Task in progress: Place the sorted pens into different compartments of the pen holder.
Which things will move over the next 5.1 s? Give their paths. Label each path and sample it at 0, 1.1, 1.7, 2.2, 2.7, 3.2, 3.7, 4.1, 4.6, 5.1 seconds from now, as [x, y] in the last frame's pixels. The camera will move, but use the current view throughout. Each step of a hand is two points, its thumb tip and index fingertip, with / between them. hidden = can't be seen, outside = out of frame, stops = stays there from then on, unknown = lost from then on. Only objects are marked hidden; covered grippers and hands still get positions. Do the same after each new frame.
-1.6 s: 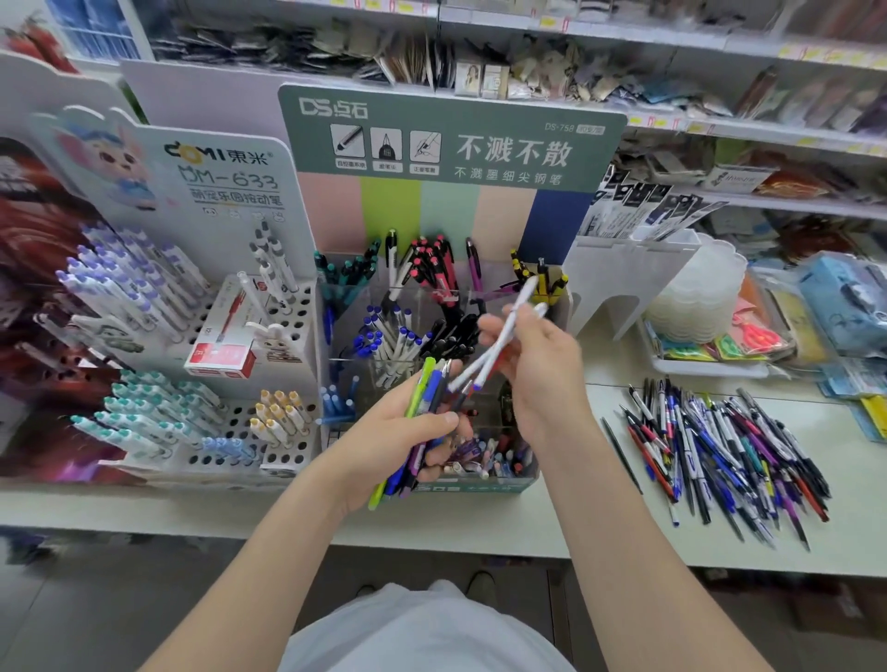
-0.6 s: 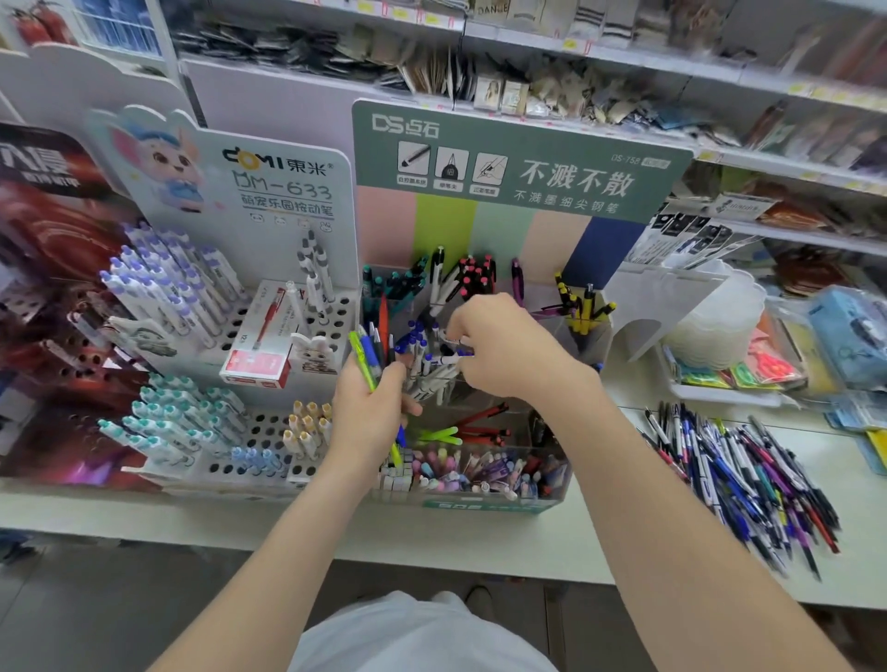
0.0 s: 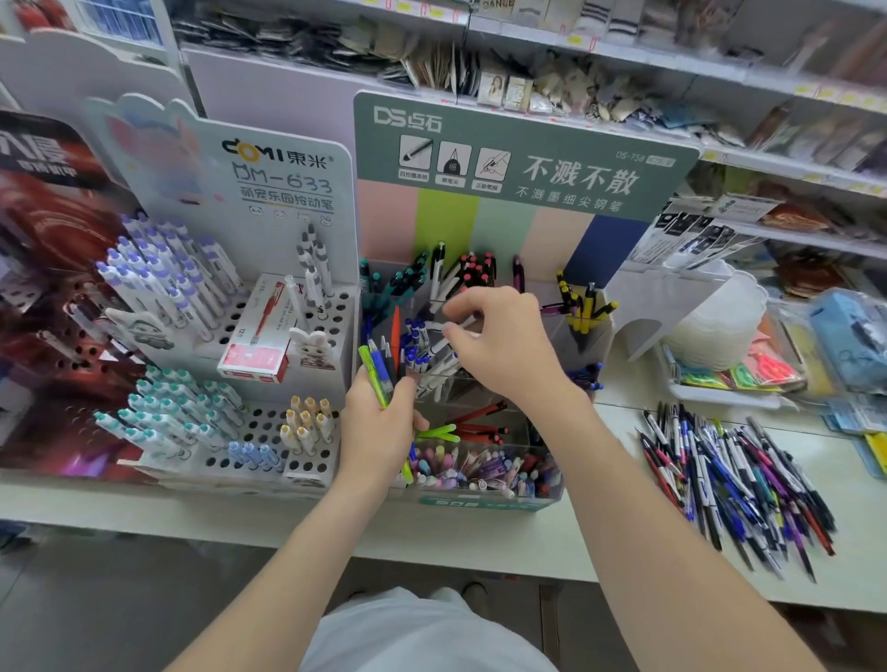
bunch of assorted colored pens: [387, 381] [412, 418] [418, 439] [407, 353] [427, 327] [425, 391] [454, 388] [464, 386] [462, 387] [504, 394]
pair of white pens: [441, 353] hidden [447, 372] [447, 372] hidden hidden hidden hidden hidden hidden
red pen: [395, 344] [438, 373] [489, 423] [478, 424] [478, 424] hidden hidden hidden hidden hidden
pair of blue pens with gray grips: hidden hidden hidden hidden hidden [434, 384] [480, 361] [483, 374] [487, 379] [567, 359]
purple pen: hidden hidden hidden hidden hidden hidden [466, 399] [477, 396] [499, 397] [519, 398]
lime green pen: [381, 402] [393, 435] [402, 452] [400, 354] [430, 325] [405, 398] [435, 398] [448, 400] [444, 392] [490, 399]
left hand: [405, 377]/[409, 371] [446, 416]/[448, 433] [432, 447]/[447, 422] [430, 337]/[427, 359] [439, 338]/[433, 339] [443, 371]/[455, 358] [466, 363]/[478, 336] [474, 352]/[483, 340] [469, 350]/[468, 335] [523, 388]/[525, 354]
right hand: [451, 322]/[446, 317] [447, 351]/[435, 359] [514, 436]/[495, 419] [492, 403]/[490, 394] [494, 358]/[534, 335] [485, 360]/[492, 337] [498, 407]/[493, 395] [513, 400]/[511, 395] [517, 403]/[513, 392] [604, 377]/[595, 364]

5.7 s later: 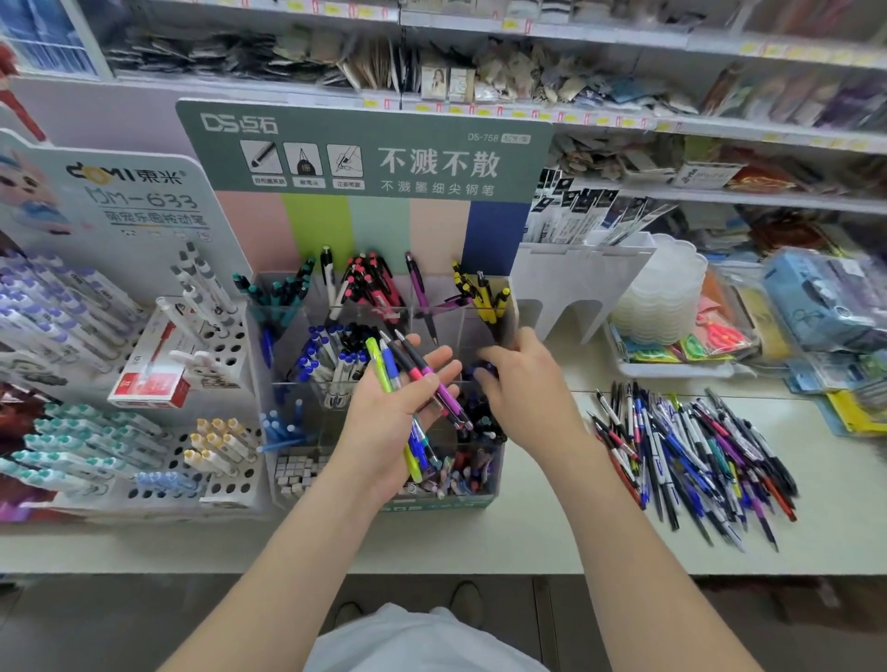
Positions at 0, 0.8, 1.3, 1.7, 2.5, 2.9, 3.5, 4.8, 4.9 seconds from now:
bunch of assorted colored pens: [412, 395] [371, 380] [345, 382] [335, 384] [292, 374] [276, 383] hidden hidden hidden
purple pen: [437, 384] [471, 290] [446, 294] stops
pink and black pen: [413, 371] [392, 373] [367, 379] [429, 299] [387, 279] stops
teal pen: hidden [382, 408] [373, 400] [362, 395] [309, 321] [286, 280] [280, 294] stops
clear pen with blue cap: hidden [367, 389] [343, 388] [338, 387] [307, 376] [299, 385] [349, 361] [306, 365] [306, 365]
lime green pen: [394, 409] [356, 391] [335, 390] [326, 391] [288, 377] [269, 390] [268, 402] [359, 415] [353, 434]
left hand: [434, 381]/[421, 346] [392, 370]/[391, 323] [360, 372]/[354, 326] [352, 362]/[347, 328] [284, 322]/[272, 302] [257, 338]/[281, 329] [240, 351]/[268, 349] [259, 413]/[276, 409] [270, 424]/[285, 414]
right hand: [481, 361]/[484, 346] [483, 283]/[484, 279] [381, 385]/[393, 385] [467, 282]/[457, 277] [315, 321]/[313, 313] [279, 244]/[300, 261] [346, 356]/[338, 349] [381, 394]/[366, 404] [364, 418]/[357, 420]

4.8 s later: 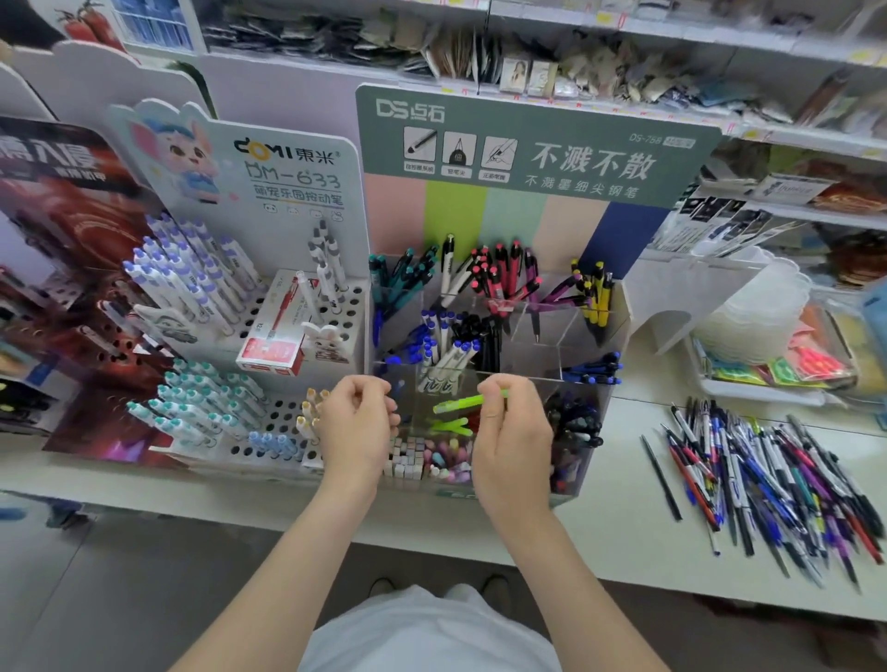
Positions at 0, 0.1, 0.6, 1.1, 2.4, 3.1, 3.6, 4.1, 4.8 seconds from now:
lime green pen: [468, 402] [449, 419] stops
bunch of black, red and white pens: [690, 471] [690, 471] [690, 471] [690, 471] [694, 459] [688, 456] [685, 453] [681, 466] [675, 466]
left hand: [373, 389]/[389, 387] [383, 401]/[397, 393] [540, 432]/[555, 434] [675, 486]/[671, 474] [652, 441]/[688, 431] [655, 467]/[668, 427] [658, 469]/[683, 412] [650, 456]/[676, 445] [654, 459]/[646, 474]
right hand: [501, 385]/[483, 392] [470, 406]/[458, 406] [617, 458]/[601, 445] [710, 522]/[722, 515] [713, 529]/[718, 485] [681, 504]/[704, 474] [673, 493]/[706, 472] [675, 501]/[698, 491] [669, 490]/[685, 491]

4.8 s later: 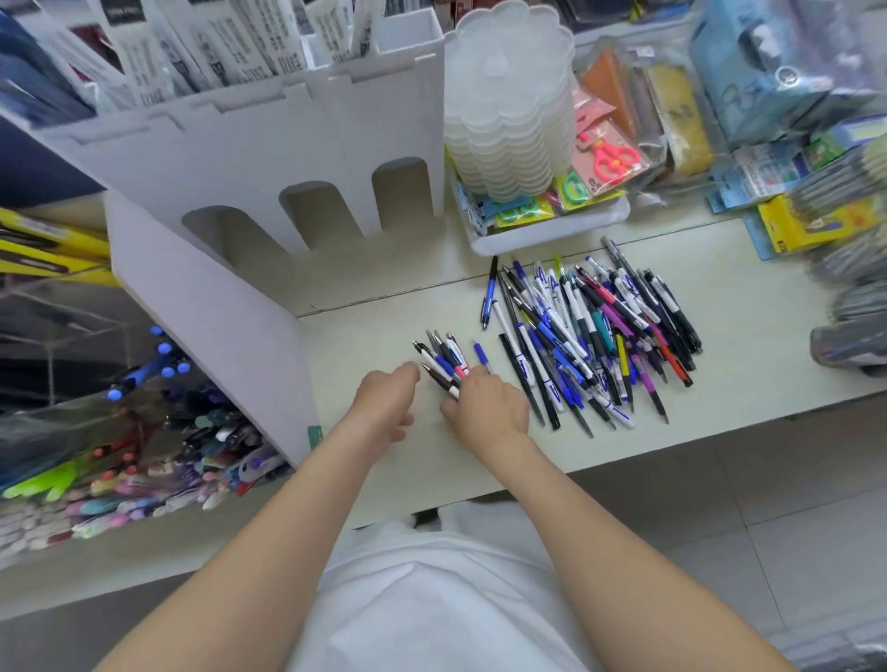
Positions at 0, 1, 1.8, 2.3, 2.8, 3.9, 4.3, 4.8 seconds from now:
bunch of black, red and white pens: [450, 367] [294, 385] outside outside outside outside outside outside
few black pens: hidden [140, 484] outside outside outside hidden outside outside
left hand: [413, 374]/[411, 393] [368, 383]/[354, 358] outside/[34, 621] [6, 651]/[60, 581] [44, 652]/[75, 603] outside/[5, 576] outside outside
right hand: [453, 394]/[476, 385] [358, 381]/[306, 358] outside outside outside outside outside/[59, 366] [54, 410]/[58, 374]

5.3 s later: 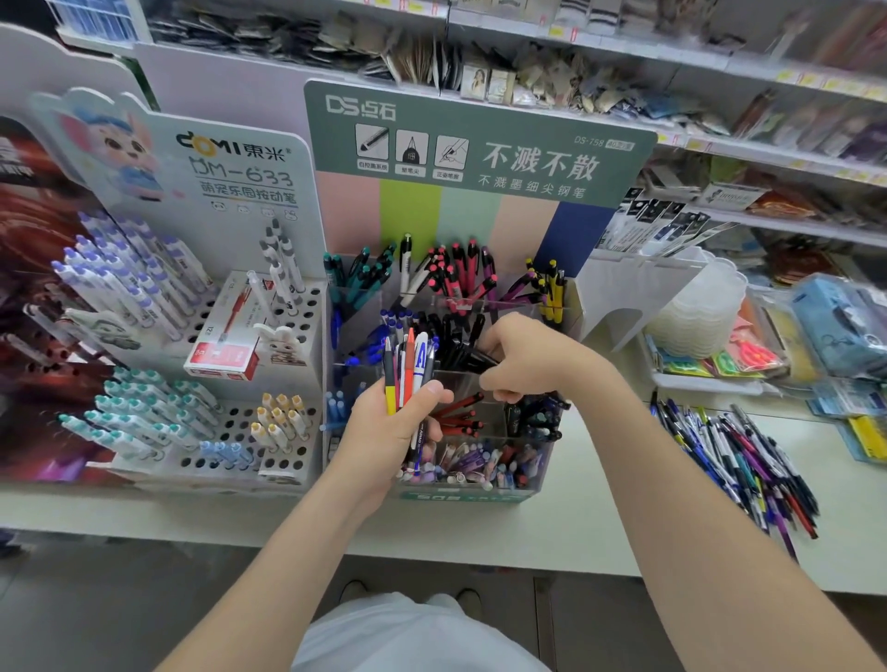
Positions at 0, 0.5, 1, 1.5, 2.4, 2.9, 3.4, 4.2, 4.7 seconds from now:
bunch of black, red and white pens: [409, 381] [415, 392] [414, 389] [423, 384] [460, 403] [452, 398] [411, 408] [409, 393] [457, 393]
few black pens: [471, 355] [476, 357] [452, 333] stops
pair of white pens with blue clips: hidden hidden hidden [433, 378] [556, 377] [468, 372] [534, 341] [485, 359] [485, 359]
white pen with black grip: hidden hidden hidden hidden hidden hidden [420, 374] [414, 368] [467, 366]
clear pen with blue grip: hidden hidden hidden hidden hidden hidden hidden [429, 379] [486, 375]
left hand: [436, 386]/[443, 394] [445, 397]/[444, 401] [445, 392]/[443, 392] [447, 387]/[455, 392] [480, 401]/[495, 364] [464, 385]/[482, 398] [421, 396]/[432, 401] [433, 394]/[432, 412] [470, 399]/[484, 386]
right hand: [502, 379]/[502, 377] [502, 362]/[491, 351] [486, 322]/[479, 313] [489, 341]/[480, 326] [581, 335]/[558, 329] [474, 372]/[445, 389] [547, 327]/[518, 340] [516, 351]/[518, 334] [493, 384]/[471, 403]

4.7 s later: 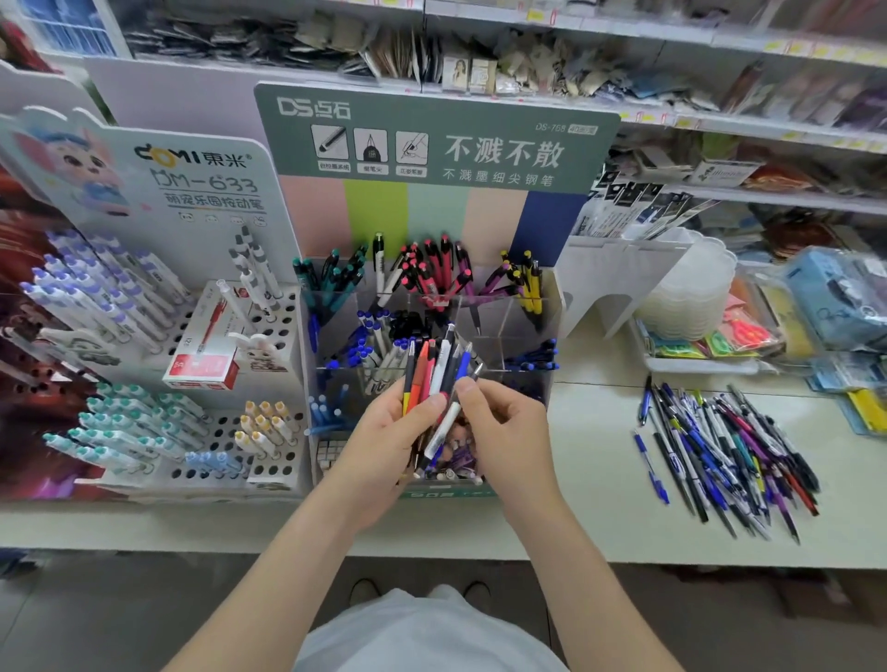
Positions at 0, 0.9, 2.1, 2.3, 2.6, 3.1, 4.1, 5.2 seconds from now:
bunch of black, red and white pens: [432, 391] [452, 387] [350, 342] [347, 344] [343, 353] [373, 371] [404, 367] [300, 372]
white pen with black grip: [441, 363] [482, 358] [413, 223] [392, 276] [368, 258] [366, 274] stops
clear pen with blue grip: [460, 371] [481, 393] [370, 335] [366, 337] [358, 358] [387, 376] [500, 337] [358, 338]
left hand: [445, 397]/[460, 383] [468, 384]/[471, 392] [354, 333]/[371, 359] [355, 337]/[371, 360] [358, 346]/[369, 356] [385, 381]/[405, 354] [425, 378]/[425, 384] [309, 376]/[317, 347]
right hand: [468, 380]/[447, 400] [526, 334]/[503, 323] [426, 245]/[416, 212] [429, 269]/[419, 260] [394, 264]/[379, 253] [390, 335]/[389, 341] [518, 349]/[496, 326] [354, 347]/[355, 338]

